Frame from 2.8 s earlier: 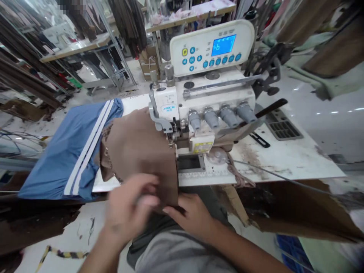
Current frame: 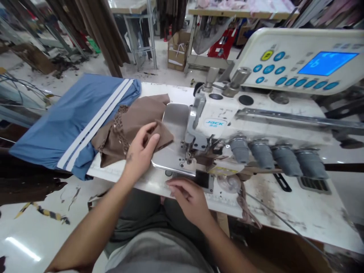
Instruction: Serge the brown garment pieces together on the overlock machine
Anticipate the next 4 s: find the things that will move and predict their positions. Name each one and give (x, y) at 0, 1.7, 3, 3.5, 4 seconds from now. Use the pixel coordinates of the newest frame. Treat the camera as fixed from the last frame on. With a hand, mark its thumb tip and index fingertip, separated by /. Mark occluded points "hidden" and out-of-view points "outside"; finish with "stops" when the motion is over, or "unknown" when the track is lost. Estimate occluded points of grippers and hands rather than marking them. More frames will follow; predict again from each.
brown garment: (132, 129) (118, 211) (158, 198) (164, 198) (156, 184)
left hand: (157, 140)/(155, 131) (113, 146)/(123, 139) (178, 165)/(183, 166) (182, 151)/(177, 150) (156, 105)/(156, 101)

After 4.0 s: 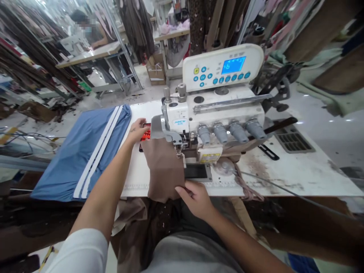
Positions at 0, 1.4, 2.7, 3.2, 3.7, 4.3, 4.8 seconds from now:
brown garment: (159, 186) (156, 193) (148, 195) (112, 184) (133, 172) (124, 172) (132, 170)
left hand: (144, 121)/(144, 118) (138, 221)/(140, 209) unknown
right hand: (176, 186)/(187, 197) (177, 198)/(187, 212) (174, 196)/(187, 210) (175, 179)/(186, 190) (180, 197)/(175, 188) (179, 184)/(190, 197) (186, 173)/(191, 188)

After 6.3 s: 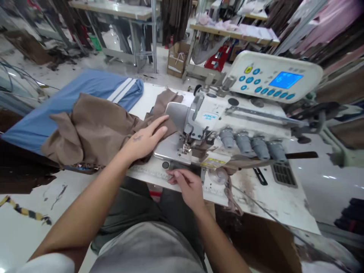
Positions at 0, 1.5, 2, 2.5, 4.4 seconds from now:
brown garment: (102, 133) hidden outside outside hidden

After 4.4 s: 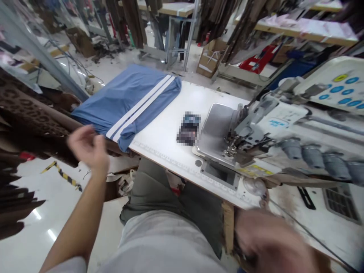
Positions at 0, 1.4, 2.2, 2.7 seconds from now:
brown garment with leopard-print panel: (26, 110) (26, 110) outside (33, 156)

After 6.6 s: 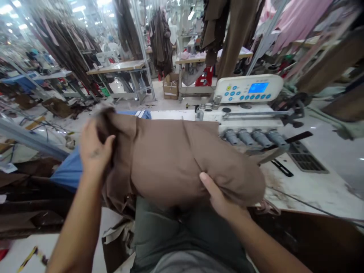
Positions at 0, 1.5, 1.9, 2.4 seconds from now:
brown garment with leopard-print panel: (171, 163) (165, 174) (155, 186) (169, 178)
left hand: (119, 139)/(115, 131) (175, 209)/(171, 206) (132, 182)/(133, 185) (191, 157)/(194, 157)
right hand: (200, 176)/(202, 162) (184, 208)/(174, 200) (172, 209)/(171, 222) (193, 199)/(198, 211)

